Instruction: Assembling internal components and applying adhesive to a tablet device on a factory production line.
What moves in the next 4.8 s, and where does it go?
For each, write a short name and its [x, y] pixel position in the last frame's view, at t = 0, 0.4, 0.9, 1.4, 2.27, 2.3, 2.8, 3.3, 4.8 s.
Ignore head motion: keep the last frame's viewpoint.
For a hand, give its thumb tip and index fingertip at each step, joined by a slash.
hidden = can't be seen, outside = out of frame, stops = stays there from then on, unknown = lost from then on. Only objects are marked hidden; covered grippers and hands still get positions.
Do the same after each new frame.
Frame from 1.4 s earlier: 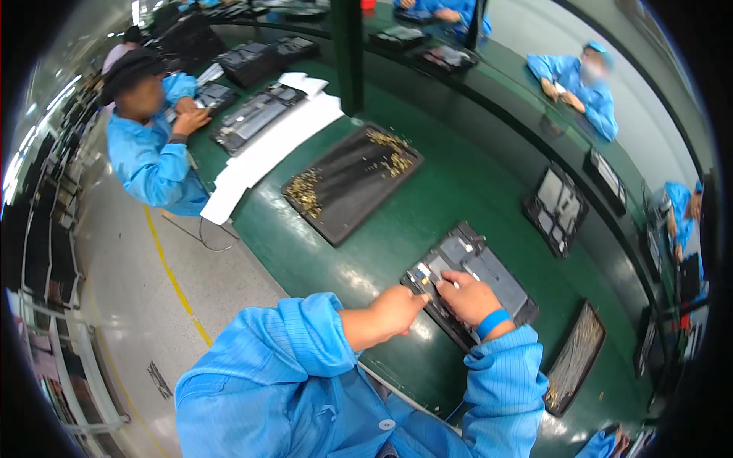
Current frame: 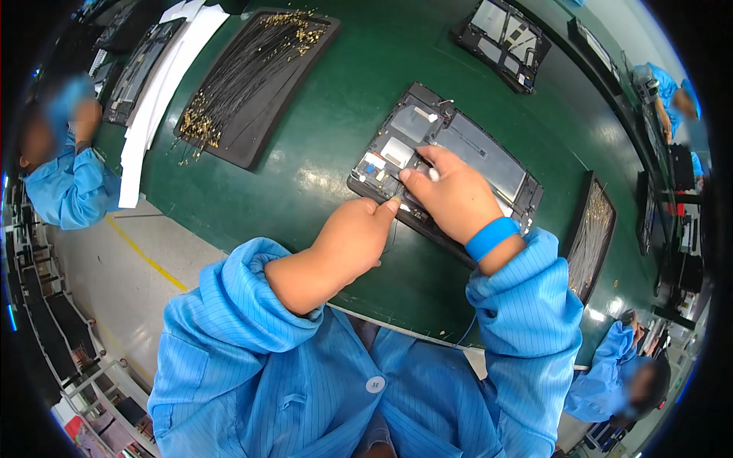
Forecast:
opened tablet on black foam pad: [504, 41] [504, 41] [504, 41] [504, 41] [504, 41] [504, 41] [504, 41] [504, 41] outside
small white glue applicator: [434, 174] [485, 237] [530, 304] [555, 351] [502, 269] [502, 268] [500, 263] [499, 260] [500, 313]
thin grey cable with gold tips: hidden hidden [578, 285] [588, 306] [440, 166] [441, 167] [442, 170] [440, 169] hidden
thin black cable with gold tips: [394, 231] [429, 148] [423, 142] [423, 142] [423, 142] [423, 142] [423, 142] [423, 142] [436, 169]
left hand: [397, 203]/[384, 234] [387, 194]/[371, 218] [376, 195]/[367, 214] [385, 243]/[380, 228] [438, 243]/[449, 236] [439, 244]/[449, 236] [437, 245]/[449, 235] [440, 244]/[450, 235] outside
right hand: [410, 173]/[423, 158] [498, 171]/[493, 171] [576, 303]/[571, 304] [581, 326]/[568, 322] [548, 260]/[530, 236] [548, 263]/[531, 238] [521, 268]/[527, 246] [516, 261]/[520, 246] [513, 283]/[501, 297]

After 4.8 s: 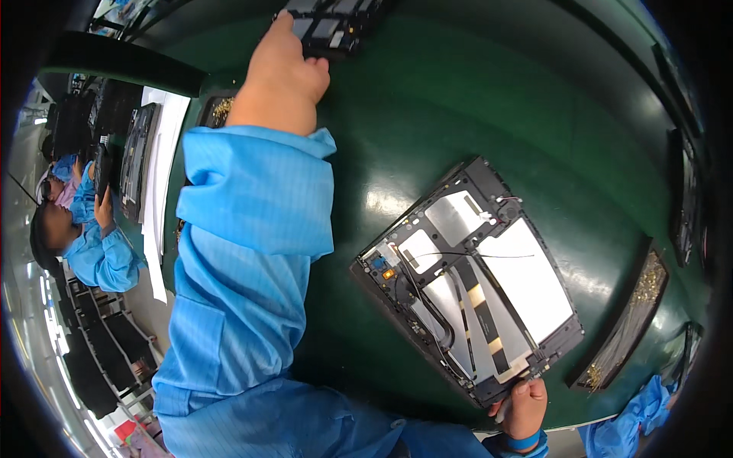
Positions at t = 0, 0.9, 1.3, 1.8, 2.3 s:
opened tablet on black foam pad: [472, 281] [575, 105] stops
opened tablet on black foam pad: [332, 21] [345, 254] [447, 378] [452, 306] [462, 209]
small white glue applicator: [504, 409] hidden hidden [449, 390] [448, 393]
left hand: [288, 20]/[303, 24] [195, 268]/[219, 222] [322, 283]/[358, 266] [344, 253]/[377, 227] [352, 202]/[379, 174]
right hand: [525, 384]/[515, 387] [464, 332]/[467, 307] [456, 359]/[458, 335] stops

